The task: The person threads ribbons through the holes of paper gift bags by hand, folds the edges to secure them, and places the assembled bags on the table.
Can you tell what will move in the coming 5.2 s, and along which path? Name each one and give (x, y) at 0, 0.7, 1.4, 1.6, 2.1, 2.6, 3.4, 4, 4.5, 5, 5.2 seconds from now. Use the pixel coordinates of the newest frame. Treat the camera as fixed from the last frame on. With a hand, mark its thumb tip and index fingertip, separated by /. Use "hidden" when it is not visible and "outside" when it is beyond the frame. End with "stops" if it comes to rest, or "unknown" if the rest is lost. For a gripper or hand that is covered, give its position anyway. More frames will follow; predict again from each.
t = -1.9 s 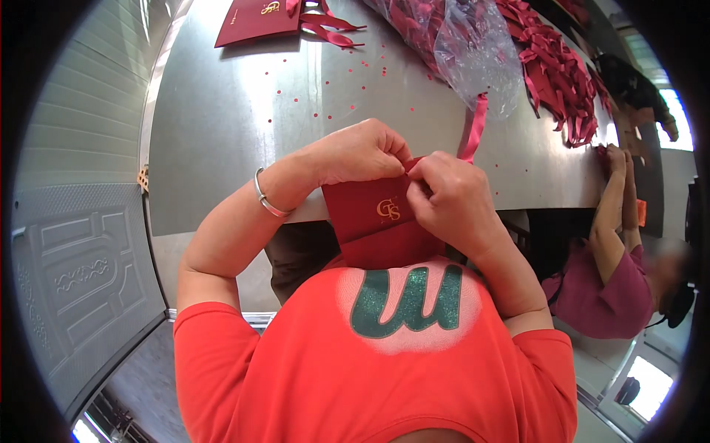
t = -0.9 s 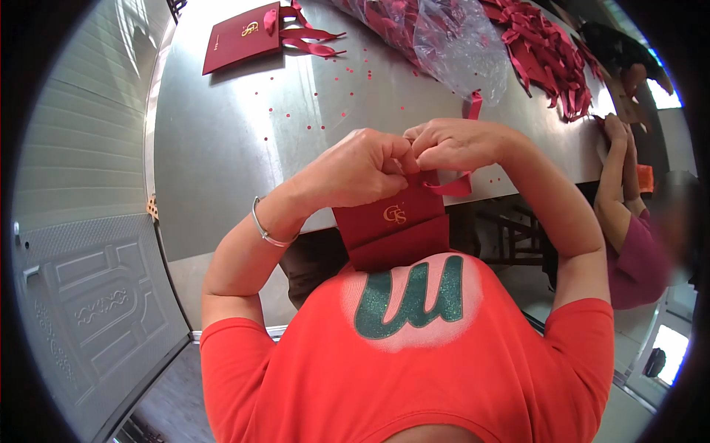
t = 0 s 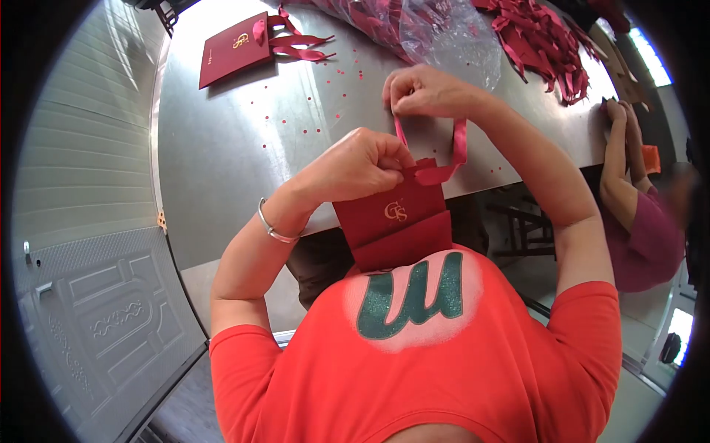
red satin ribbon: (455, 164) (430, 145) (447, 139) (448, 141) (465, 162) (446, 201) (387, 145) (377, 158) stops
left hand: (395, 175)/(410, 169) (394, 168)/(400, 165) (403, 170)/(400, 166) (404, 170)/(400, 165) (403, 169)/(399, 161) (401, 172)/(400, 165) (370, 163)/(378, 155) (349, 203)/(361, 196) (353, 206)/(361, 200) (357, 198)/(361, 198) (358, 197)/(361, 199)
right hand: (404, 111)/(405, 112) (441, 77)/(443, 76) (470, 118)/(462, 107) (490, 103)/(479, 92) (533, 123)/(506, 100) (474, 165)/(453, 139) (398, 153)/(389, 146) (399, 164)/(395, 157) (402, 163)/(397, 160) (395, 191)/(393, 186) (385, 199)/(387, 195)

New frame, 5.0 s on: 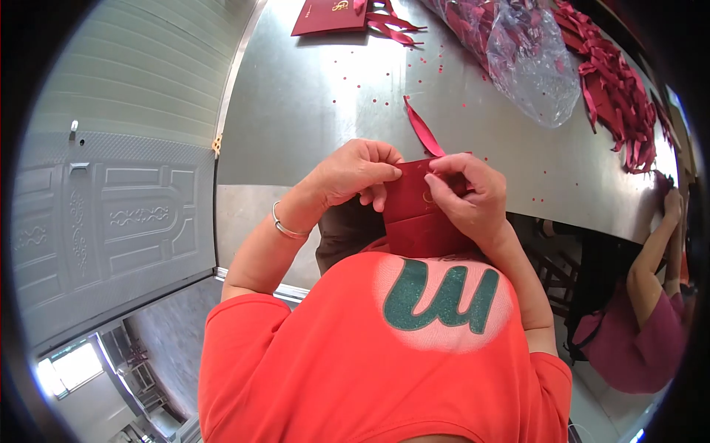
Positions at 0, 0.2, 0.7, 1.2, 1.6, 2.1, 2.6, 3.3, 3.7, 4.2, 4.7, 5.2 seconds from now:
red paper gift bag with gold logo: (426, 207) (424, 207) (414, 216) (409, 225) (414, 223) (423, 222) (437, 213) (442, 207) stops
red satin ribbon: (429, 142) (426, 138) (423, 136) (421, 132) (414, 128) (417, 125) (437, 185) (439, 158) (437, 158) (443, 158) (441, 161) (440, 165)
left hand: (401, 171)/(404, 173) (402, 170)/(404, 173) (399, 171)/(410, 174) (391, 167)/(413, 174) (396, 170)/(413, 175) (391, 172)/(411, 176) (405, 182)/(408, 177) (409, 181)/(413, 166) (414, 179)/(415, 164) (414, 176)/(412, 164) stops
right hand: (436, 176)/(435, 170) (425, 179)/(427, 175) (416, 180)/(419, 179) (406, 175)/(412, 171) (416, 170)/(422, 165) (410, 174)/(423, 163) (417, 172)/(402, 163) (404, 126)/(395, 114) (406, 121)/(401, 114) (463, 167)/(468, 158) (458, 175)/(483, 168) (467, 172)/(475, 165)

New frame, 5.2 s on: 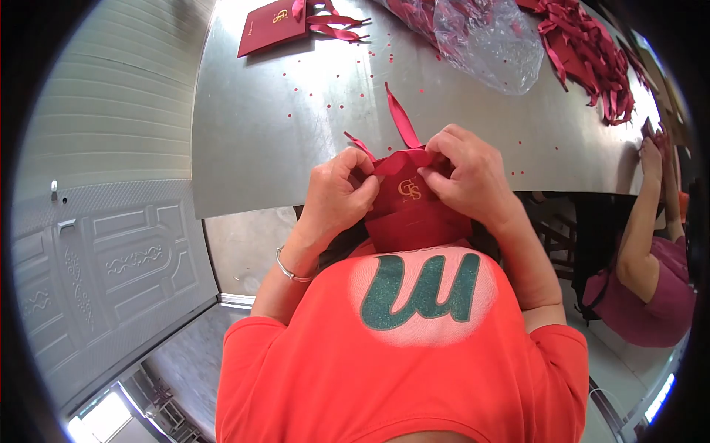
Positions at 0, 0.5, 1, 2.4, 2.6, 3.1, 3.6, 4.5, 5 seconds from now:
red paper gift bag with gold logo: (413, 199) (415, 200) (411, 201) (419, 201) (419, 200) (421, 202) (421, 201) (428, 196) (428, 194)
red satin ribbon: (404, 159) (403, 159) (394, 162) (413, 173) (411, 171) (413, 168) (416, 164) (431, 147) (426, 156)
left hand: (377, 174)/(366, 175) (372, 176)/(366, 173) (367, 169)/(361, 165) (382, 178)/(381, 169) (384, 181)/(381, 174) (388, 173)/(378, 160) (391, 174)/(385, 164) (431, 157)/(414, 152) (415, 161)/(409, 145)
right hand: (434, 161)/(440, 152) (440, 158)/(434, 152) (414, 180)/(410, 168) (374, 150)/(400, 150) (376, 132)/(387, 128) (383, 83)/(396, 86) (418, 112)/(435, 111) (438, 100)/(444, 106) (457, 129)/(462, 116)

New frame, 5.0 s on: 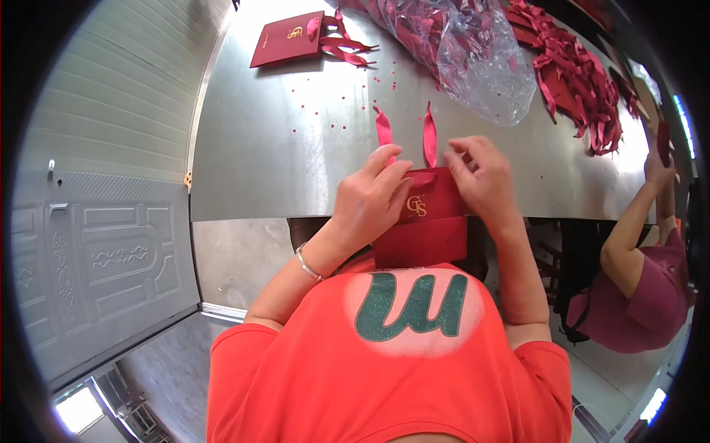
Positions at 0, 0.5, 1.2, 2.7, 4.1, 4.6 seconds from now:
red paper gift bag with gold logo: (419, 215) (413, 220) (412, 226) (473, 23) (422, 175) (420, 180)
red satin ribbon: (419, 179) (406, 183) (415, 186) outside (447, 108) (438, 110)
left hand: (410, 184)/(405, 168) (388, 187)/(384, 168) (407, 194)/(405, 175) (366, 69)/(361, 60) (431, 145)/(428, 128) (426, 147)/(428, 128)
right hand: (450, 156)/(455, 145) (428, 172)/(434, 152) (434, 166)/(439, 165) (491, 65)/(489, 31) (514, 67)/(519, 57) (510, 47)/(512, 44)

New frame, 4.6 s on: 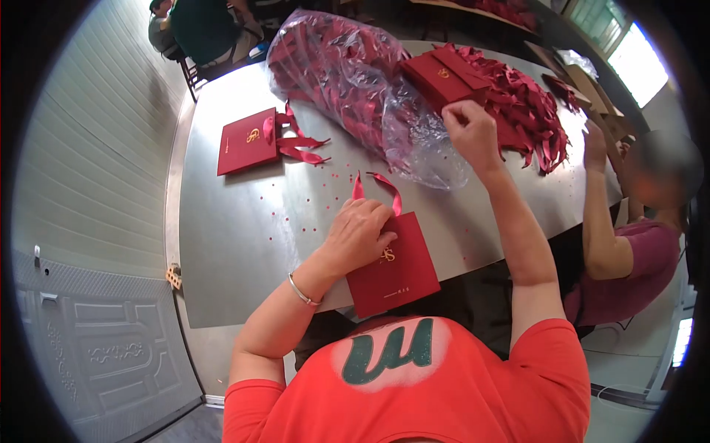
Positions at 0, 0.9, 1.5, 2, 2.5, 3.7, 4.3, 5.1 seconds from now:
red paper gift bag with gold logo: (390, 265) (389, 268) (382, 262) (380, 261) (379, 263) (372, 276) (383, 298) (387, 296)
red satin ribbon: (394, 197) (392, 200) (384, 192) (379, 191) (381, 191) (392, 211) (373, 219) (378, 219)
red satin ribbon: hidden hidden (465, 153) (435, 88) (447, 108) (478, 236) (472, 253) (468, 250)
left hand: (389, 233)/(388, 217) (391, 240)/(390, 219) (383, 230)/(379, 212) (382, 225)/(376, 213) (383, 227)/(374, 214) (374, 235)/(375, 227) (394, 266)/(404, 258) (392, 267)/(400, 259)
right hand: (447, 114)/(449, 110) (410, 136)/(406, 137) (486, 158)/(487, 159) (453, 78)/(475, 82) (458, 61)/(470, 80) (421, 200)/(420, 197) (412, 254)/(412, 250) (409, 250)/(410, 248)

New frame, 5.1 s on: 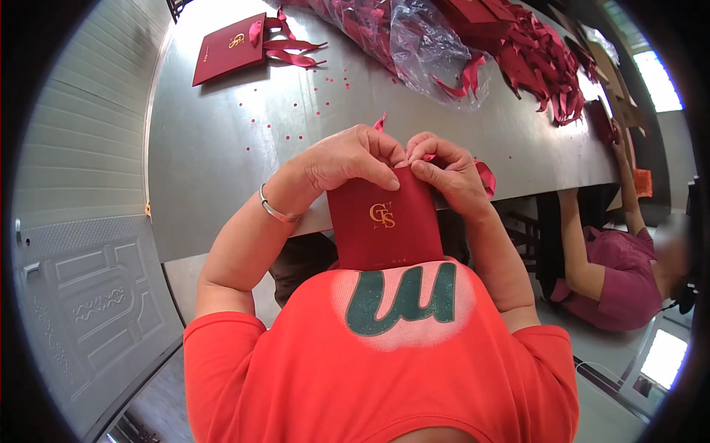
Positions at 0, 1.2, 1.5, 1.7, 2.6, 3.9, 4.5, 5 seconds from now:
red satin ribbon: (380, 124) (413, 142) (413, 142) (414, 143) (413, 146) (418, 145) (332, 135) (333, 139)
red satin ribbon: (485, 177) (436, 197) (442, 181) (437, 180) hidden hidden (426, 195) (418, 186)
left hand: (393, 183)/(403, 175) (401, 166)/(397, 172) (398, 160)/(396, 170) (396, 159)/(397, 165) (394, 165)/(391, 168) (398, 165)/(399, 171) (398, 177)/(405, 172) (397, 182)/(401, 175)
right hand: (415, 166)/(416, 164) (420, 173)/(421, 173) (415, 169)/(420, 164) (409, 170)/(417, 167) (403, 184)/(407, 186) (409, 182)/(412, 179) (416, 164)/(418, 156) (407, 170)/(411, 170)

